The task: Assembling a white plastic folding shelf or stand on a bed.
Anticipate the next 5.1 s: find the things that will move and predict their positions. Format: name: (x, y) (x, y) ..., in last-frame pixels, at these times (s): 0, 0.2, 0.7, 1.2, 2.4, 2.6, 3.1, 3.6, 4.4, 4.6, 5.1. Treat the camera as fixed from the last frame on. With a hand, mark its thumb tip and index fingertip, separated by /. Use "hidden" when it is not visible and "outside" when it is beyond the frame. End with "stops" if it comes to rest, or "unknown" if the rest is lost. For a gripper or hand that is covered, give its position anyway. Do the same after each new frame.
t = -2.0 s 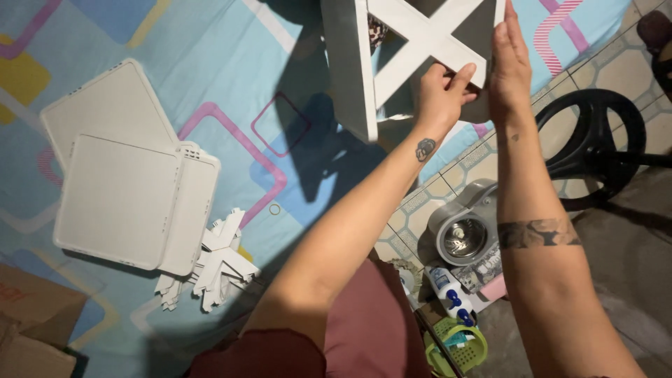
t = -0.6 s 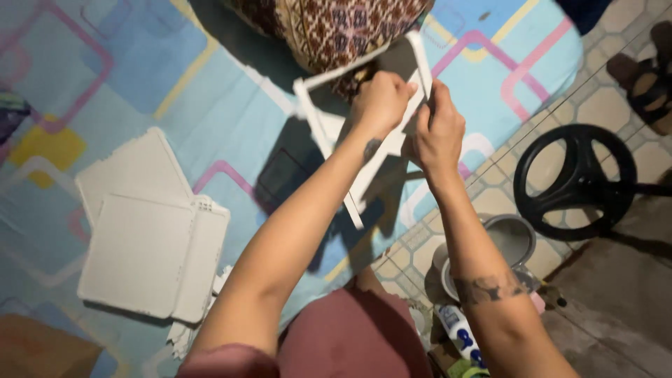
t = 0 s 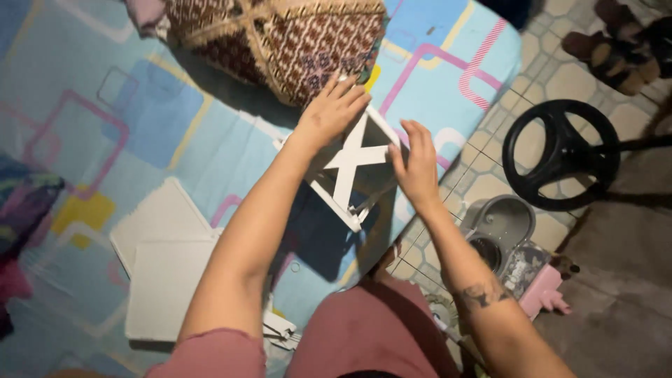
white plastic shelf with X-shaped braces: (352, 163) (362, 178) (383, 194) (390, 191) (369, 214) (371, 216) (366, 219) (365, 225) (373, 202) (373, 192) (366, 189)
left hand: (352, 111)/(367, 94) (356, 149)/(366, 113) (355, 182)/(335, 163) (350, 176)/(343, 158) (350, 170)/(343, 161) (352, 160)/(336, 164) (355, 157)/(351, 151) (359, 180)/(338, 174) (356, 165)/(352, 154) (357, 158)/(354, 146) (338, 163)/(337, 149)
right hand: (390, 146)/(397, 124) (410, 176)/(420, 172) (376, 185)/(392, 158) (365, 187)/(369, 169) (363, 183)/(364, 183) (409, 145)/(410, 146) (379, 168)/(375, 164) (360, 182)/(366, 171) (383, 157)/(386, 147) (399, 144)/(394, 147) (371, 169)/(382, 148)

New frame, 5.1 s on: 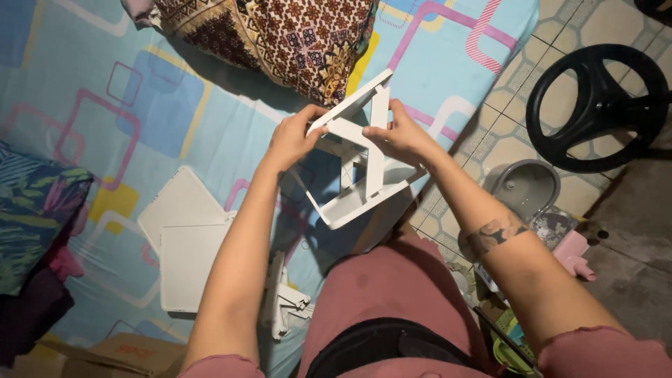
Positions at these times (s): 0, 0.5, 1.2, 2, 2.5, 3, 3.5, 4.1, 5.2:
white plastic shelf with X-shaped braces: (359, 155) (369, 159) (371, 165) (366, 157) (350, 129) (349, 123) (354, 145) (382, 164) (395, 181)
left hand: (327, 129)/(325, 113) (344, 140)/(332, 120) (375, 103)/(347, 85) (361, 80)/(339, 69) (341, 59)/(330, 29) (323, 122)/(315, 70) (325, 120)/(326, 98) (330, 121)/(342, 111) (347, 127)/(348, 129)
right hand: (363, 134)/(378, 109) (367, 129)/(375, 107) (364, 119)/(362, 109) (361, 94)/(360, 98) (358, 63)/(355, 74) (364, 57)/(365, 70) (383, 95)/(385, 70) (457, 70)/(422, 60) (408, 124)/(404, 112)

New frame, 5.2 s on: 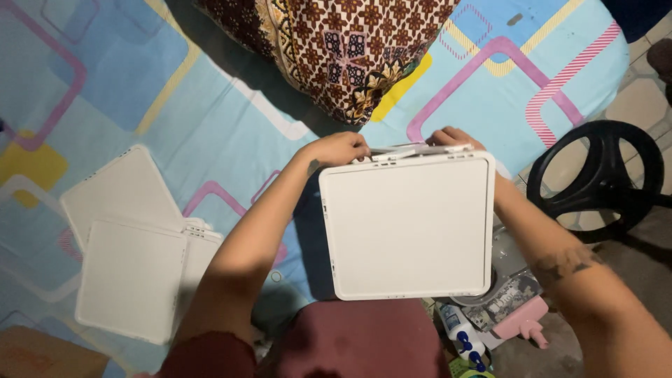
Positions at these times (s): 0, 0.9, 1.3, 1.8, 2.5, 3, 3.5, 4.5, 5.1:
white plastic shelf with X-shaped braces: (407, 215) (418, 201) (424, 196) (433, 185) (439, 186) (446, 183) (433, 152) (421, 149) (499, 134)
left hand: (368, 153)/(366, 154) (409, 160)/(399, 149) (412, 187)/(403, 187) (423, 180)/(411, 188) (427, 147)/(425, 159) (433, 136)/(439, 146) (485, 137)/(485, 143) (470, 151)/(474, 162) (580, 168)/(571, 169)
right hand: (431, 162)/(429, 150) (503, 137)/(480, 144) (554, 167)/(518, 173) (571, 170)/(537, 172) (407, 205)/(443, 184) (389, 221)/(449, 176) (487, 214)/(514, 181) (488, 203)/(486, 191) (555, 232)/(543, 230)

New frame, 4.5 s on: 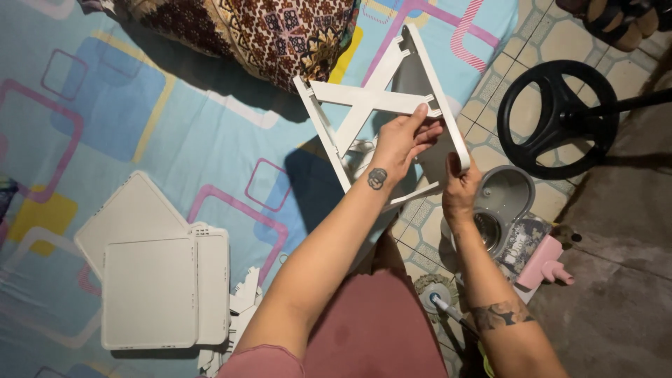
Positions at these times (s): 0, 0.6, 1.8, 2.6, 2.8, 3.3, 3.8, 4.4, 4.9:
white plastic shelf with X-shaped braces: (378, 116) (432, 80) outside outside outside outside outside outside outside
left hand: (423, 107)/(432, 117) (509, 91)/(505, 96) outside outside outside outside outside outside outside
right hand: (451, 153)/(449, 142) (511, 163)/(502, 164) outside outside outside outside outside outside outside

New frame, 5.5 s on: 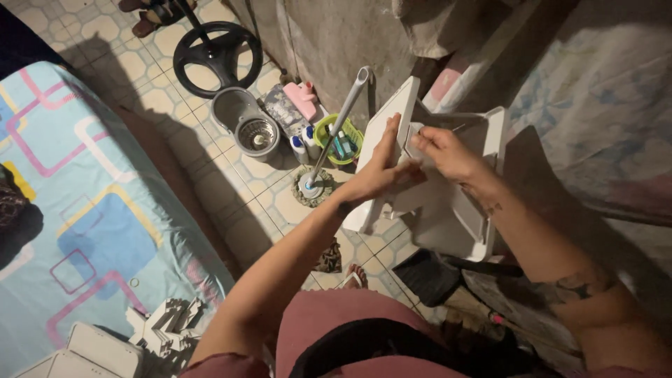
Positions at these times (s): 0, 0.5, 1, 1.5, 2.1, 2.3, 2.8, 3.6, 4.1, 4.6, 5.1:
white plastic shelf with X-shaped braces: (428, 170) (435, 163) (433, 164) (420, 175) (406, 175) (407, 172) (393, 181) (396, 180) (391, 176) (400, 166) (409, 138)
left hand: (414, 163)/(397, 114) (419, 157)/(401, 115) (405, 167)/(402, 126) (396, 147)/(390, 121) (404, 151)/(402, 123) (403, 151)/(406, 117) (409, 146)/(406, 121) (401, 150)/(408, 118) (403, 140)/(405, 108) (400, 133)/(400, 104) (368, 120)/(362, 93)
right hand: (414, 138)/(406, 140) (426, 124)/(423, 136) (451, 114)/(438, 117) (412, 157)/(423, 121) (403, 155)/(415, 136) (406, 149)/(417, 132) (416, 152)/(423, 127) (415, 146)/(422, 136) (408, 154)/(419, 122) (419, 132)/(420, 113) (468, 133)/(443, 128)

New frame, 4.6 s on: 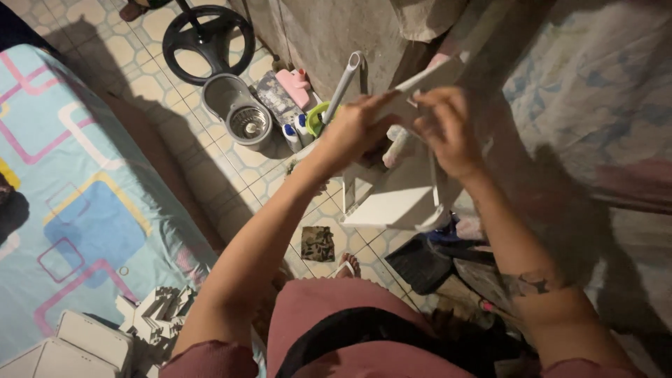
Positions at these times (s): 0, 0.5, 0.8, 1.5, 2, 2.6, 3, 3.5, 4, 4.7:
white plastic shelf with X-shaped braces: (397, 155) (406, 126) (400, 121) (403, 110) (406, 114) (404, 115) (407, 120) (390, 134) (391, 125) (392, 123)
left hand: (397, 121)/(397, 91) (364, 107)/(358, 79) (362, 110)/(354, 80) (414, 139)/(415, 141) (425, 148)/(427, 150) (432, 143)/(431, 145) (436, 147)/(436, 147) (417, 120)/(417, 127) (427, 115)/(422, 119) (430, 120)/(433, 126)
right hand: (416, 120)/(418, 100) (467, 120)/(441, 115) (443, 129)/(439, 126) (452, 130)/(447, 116) (465, 120)/(450, 113) (448, 136)/(447, 118) (484, 110)/(460, 105) (462, 130)/(441, 104) (453, 146)/(442, 99) (447, 155)/(448, 101)

